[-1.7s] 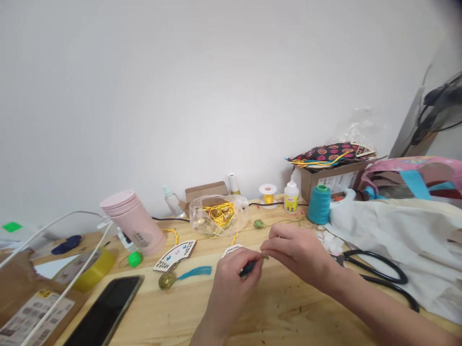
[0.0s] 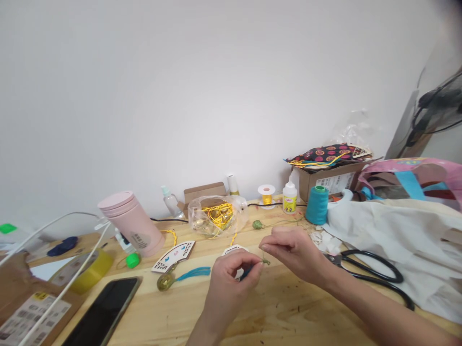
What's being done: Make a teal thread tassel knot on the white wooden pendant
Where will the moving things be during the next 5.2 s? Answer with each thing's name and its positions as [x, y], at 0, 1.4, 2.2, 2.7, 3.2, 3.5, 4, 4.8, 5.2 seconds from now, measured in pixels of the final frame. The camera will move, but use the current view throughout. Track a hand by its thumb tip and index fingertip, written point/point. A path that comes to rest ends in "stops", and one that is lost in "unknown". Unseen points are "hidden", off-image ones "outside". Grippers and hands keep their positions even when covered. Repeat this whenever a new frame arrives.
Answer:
teal thread tassel: [247, 270] [244, 261] [249, 265] [244, 258] [243, 258] [254, 256] [256, 256] [248, 266] [243, 262]
thin olive-green thread: [265, 260] hidden [266, 260] [256, 251] [255, 252] hidden hidden [268, 259] [263, 255]
left hand: [259, 264]/[262, 270] [254, 256]/[257, 258] [258, 260]/[262, 264] [251, 254]/[254, 255] [255, 255]/[255, 255] [254, 251]/[258, 252] [259, 255]/[259, 266] [260, 259]/[264, 266] [256, 255]/[259, 258]
right hand: [263, 246]/[262, 255] [260, 254]/[261, 264] [261, 248]/[261, 255] [263, 256]/[261, 263] [260, 252]/[263, 262] [262, 247]/[266, 260] [261, 251]/[265, 264] [265, 248]/[262, 253] [262, 251]/[260, 256]

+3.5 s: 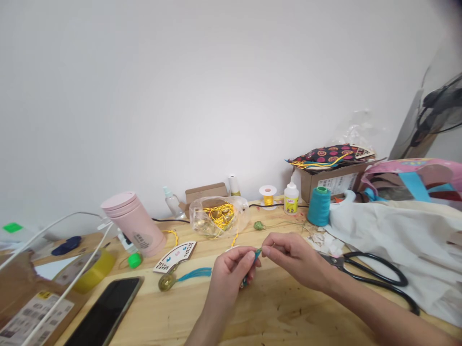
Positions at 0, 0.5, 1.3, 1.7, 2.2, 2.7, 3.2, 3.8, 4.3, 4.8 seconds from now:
teal thread tassel: [255, 258] [257, 257] [249, 267] [244, 263] [243, 260] [244, 263] [244, 260] [257, 253] [259, 260] [258, 258]
thin olive-green thread: hidden hidden [270, 261] [264, 256] [258, 252] [262, 256] hidden hidden hidden hidden
left hand: [255, 252]/[259, 254] [261, 257]/[260, 268] [262, 261]/[266, 267] [257, 257]/[260, 259] [255, 255]/[258, 259] [257, 256]/[260, 259] [255, 255]/[258, 259] [257, 251]/[259, 257] [258, 257]/[254, 271] [259, 255]/[260, 265]
right hand: [264, 248]/[267, 262] [263, 252]/[266, 266] [267, 249]/[263, 255] [264, 253]/[262, 258] [264, 259]/[268, 265] [261, 252]/[259, 257] [265, 255]/[268, 265] [260, 248]/[259, 254] [262, 258]/[260, 262] [261, 253]/[260, 257]

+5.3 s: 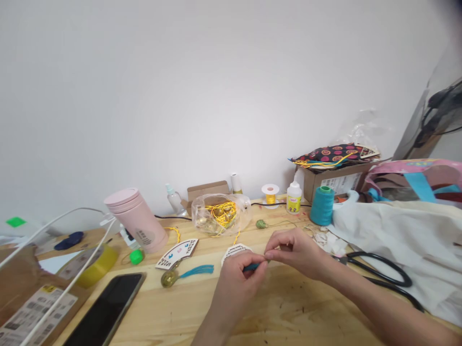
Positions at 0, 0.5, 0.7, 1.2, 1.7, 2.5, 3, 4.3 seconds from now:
teal thread tassel: [253, 266] [244, 256] [241, 256] [248, 261] [252, 260] [248, 262] [247, 260] [251, 262]
left hand: [266, 262]/[272, 268] [256, 251]/[260, 255] [253, 248]/[256, 252] [263, 254]/[266, 261] [267, 255]/[266, 259] [264, 256]/[268, 263] stops
right hand: [263, 255]/[266, 259] [262, 255]/[264, 262] [265, 255]/[262, 264] [266, 247]/[265, 252] [267, 247]/[267, 254] [267, 253]/[265, 257] [266, 245]/[267, 255] [264, 245]/[265, 254]

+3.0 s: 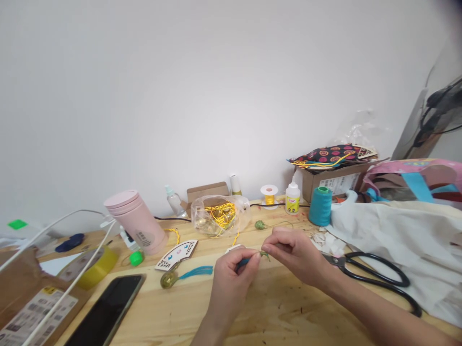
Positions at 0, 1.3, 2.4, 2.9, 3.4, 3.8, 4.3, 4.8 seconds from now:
teal thread tassel: [245, 260] [249, 263] [264, 264] [266, 269] [261, 254] [247, 247] [247, 257] hidden
thin olive-green thread: [266, 255] hidden hidden hidden [265, 252] [270, 253] [276, 273] hidden
left hand: [260, 254]/[263, 262] [260, 256]/[264, 263] [263, 266]/[256, 273] [265, 268]/[260, 276] [259, 254]/[256, 266] [249, 245]/[251, 251] [258, 255]/[259, 254] unknown
right hand: [264, 246]/[265, 256] [262, 246]/[263, 255] [265, 260]/[263, 265] [268, 266]/[265, 271] [265, 253]/[264, 254] [340, 270]/[331, 267] [372, 283]/[344, 268] [363, 281]/[347, 252]

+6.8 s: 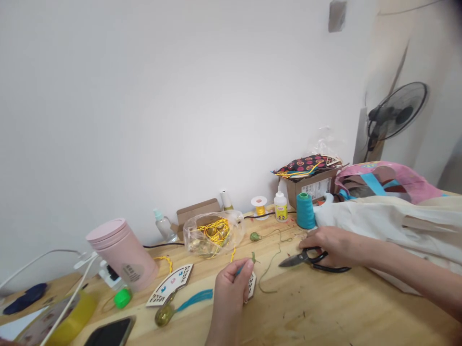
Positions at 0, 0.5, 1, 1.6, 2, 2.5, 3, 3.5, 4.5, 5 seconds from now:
teal thread tassel: [243, 269] [251, 262] [253, 269] [251, 273] [254, 275] [254, 273] [256, 264] [251, 270] stops
black-handled scissors: [312, 259] [322, 251] [322, 251] [322, 251] [322, 251] [322, 251] [322, 251] [322, 251] [322, 251] [311, 257]
left hand: [253, 259]/[255, 266] [255, 260]/[256, 270] [264, 262]/[264, 266] [262, 267]/[264, 267] [267, 267]/[270, 271] [265, 265]/[267, 271] [259, 260]/[263, 270] [262, 261]/[263, 264] [265, 265]/[267, 272] [261, 263]/[259, 275]
right hand: [319, 258]/[305, 256] [263, 265]/[260, 260] [270, 261]/[267, 262] [269, 261]/[266, 263] [265, 257]/[267, 262] [266, 261]/[267, 262] [269, 263]/[265, 262] [267, 262]/[264, 265] [271, 265]/[271, 270] [303, 250]/[302, 254]

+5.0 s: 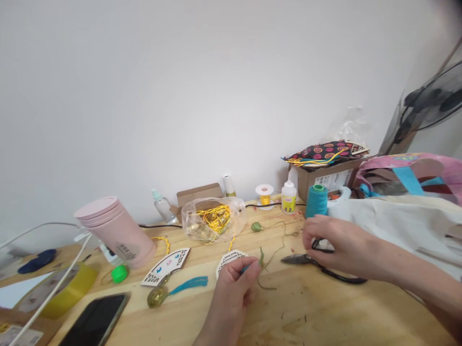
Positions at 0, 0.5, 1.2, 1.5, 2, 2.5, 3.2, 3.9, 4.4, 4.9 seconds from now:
teal thread tassel: [249, 266] [248, 265] [246, 261] [244, 259] [241, 259] [244, 261] stops
black-handled scissors: [322, 261] [323, 259] [320, 252] [300, 254] [294, 249] stops
left hand: [260, 261]/[257, 272] [258, 260]/[254, 271] [255, 256]/[251, 268] [253, 255]/[252, 265] [252, 252]/[252, 257] [257, 254]/[255, 259] [257, 255]/[255, 259] stops
right hand: [311, 250]/[310, 254] [342, 260]/[334, 259] [317, 262]/[290, 239] [291, 270]/[280, 246] [302, 255]/[286, 240] stops

